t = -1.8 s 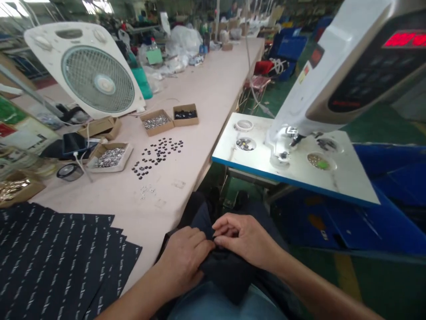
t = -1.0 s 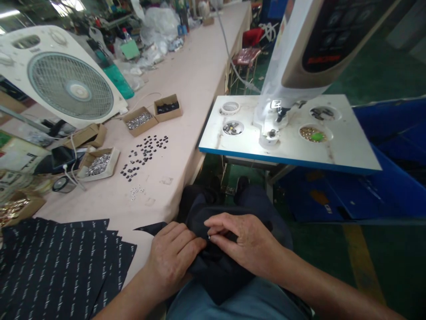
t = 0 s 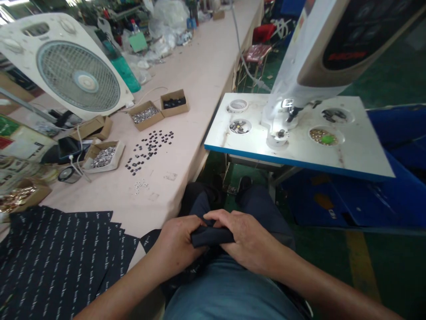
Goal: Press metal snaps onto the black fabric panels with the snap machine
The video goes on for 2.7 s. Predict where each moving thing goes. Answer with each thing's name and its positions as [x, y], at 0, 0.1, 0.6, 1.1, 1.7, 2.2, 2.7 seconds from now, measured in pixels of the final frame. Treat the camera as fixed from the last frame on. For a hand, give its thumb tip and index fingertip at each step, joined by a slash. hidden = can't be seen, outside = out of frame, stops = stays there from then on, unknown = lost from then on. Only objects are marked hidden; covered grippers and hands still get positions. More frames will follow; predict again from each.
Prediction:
black printed fabric panel: [203, 251] [203, 252] [203, 258] [203, 247] [208, 224] [202, 223] [198, 223]
left hand: [205, 242]/[205, 241] [211, 247]/[208, 244] [215, 251]/[209, 249] [208, 238]/[209, 239] [212, 242]/[220, 230] unknown
right hand: [218, 238]/[203, 223] [217, 238]/[204, 224] [217, 243]/[206, 222] [210, 226]/[206, 219] [190, 194]/[198, 198] [148, 184]/[149, 185] [170, 184]/[171, 187]

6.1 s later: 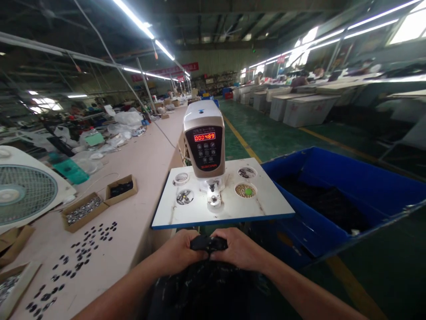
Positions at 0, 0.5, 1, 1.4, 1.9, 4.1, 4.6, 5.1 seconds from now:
black printed fabric panel: [208, 277] [213, 249] [213, 223] [214, 223] [214, 223] hidden hidden hidden
left hand: [207, 256]/[199, 257] [216, 222]/[216, 222] [215, 199]/[216, 200] [215, 197]/[215, 197] [216, 196]/[215, 199] outside unknown
right hand: [212, 257]/[210, 247] [217, 213]/[218, 221] [216, 191]/[221, 199] stops

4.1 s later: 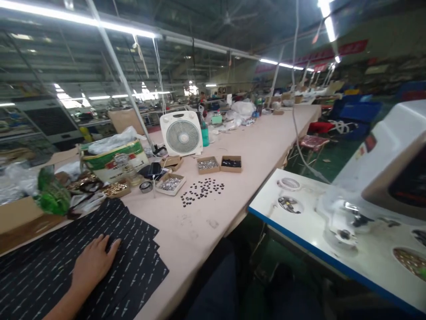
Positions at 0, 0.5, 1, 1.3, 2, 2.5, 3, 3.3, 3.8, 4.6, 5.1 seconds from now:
black printed fabric panel: [83, 262] [46, 302] outside outside [191, 299] [187, 303] [188, 295] [195, 285] [213, 277] [205, 289] outside
small dark metal snap cap: hidden hidden hidden hidden hidden hidden hidden hidden [206, 198] [215, 242] [227, 308]
left hand: [113, 249]/[112, 240] [109, 243]/[110, 242] [106, 276]/[111, 265] outside/[174, 289] [176, 238]/[182, 239] [194, 260]/[195, 252] [205, 266]/[212, 259] [204, 269]/[209, 264] [212, 280]/[211, 286] [202, 293]/[211, 288] outside

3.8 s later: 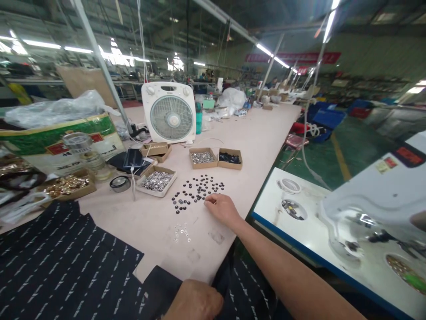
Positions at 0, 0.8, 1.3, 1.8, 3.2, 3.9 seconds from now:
black printed fabric panel: [213, 298] outside outside outside outside outside
small dark metal snap cap: [206, 202] [227, 272] outside outside hidden hidden
left hand: [212, 302]/[212, 312] outside outside outside outside outside
right hand: [207, 202]/[205, 203] [221, 276]/[222, 272] outside outside outside outside

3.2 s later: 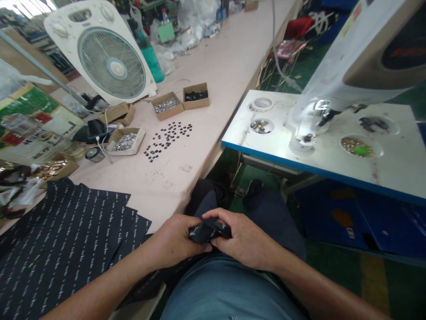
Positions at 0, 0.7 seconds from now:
black printed fabric panel: [203, 238] [203, 253]

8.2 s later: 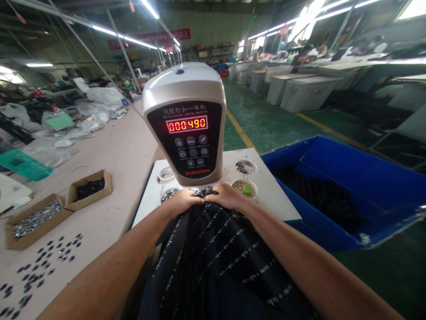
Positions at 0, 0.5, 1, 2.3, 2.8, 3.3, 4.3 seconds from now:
black printed fabric panel: [213, 253] [210, 248] [210, 241] hidden hidden hidden hidden
right hand: [206, 198]/[211, 202] [207, 195]/[207, 193] [211, 193]/[209, 191] unknown

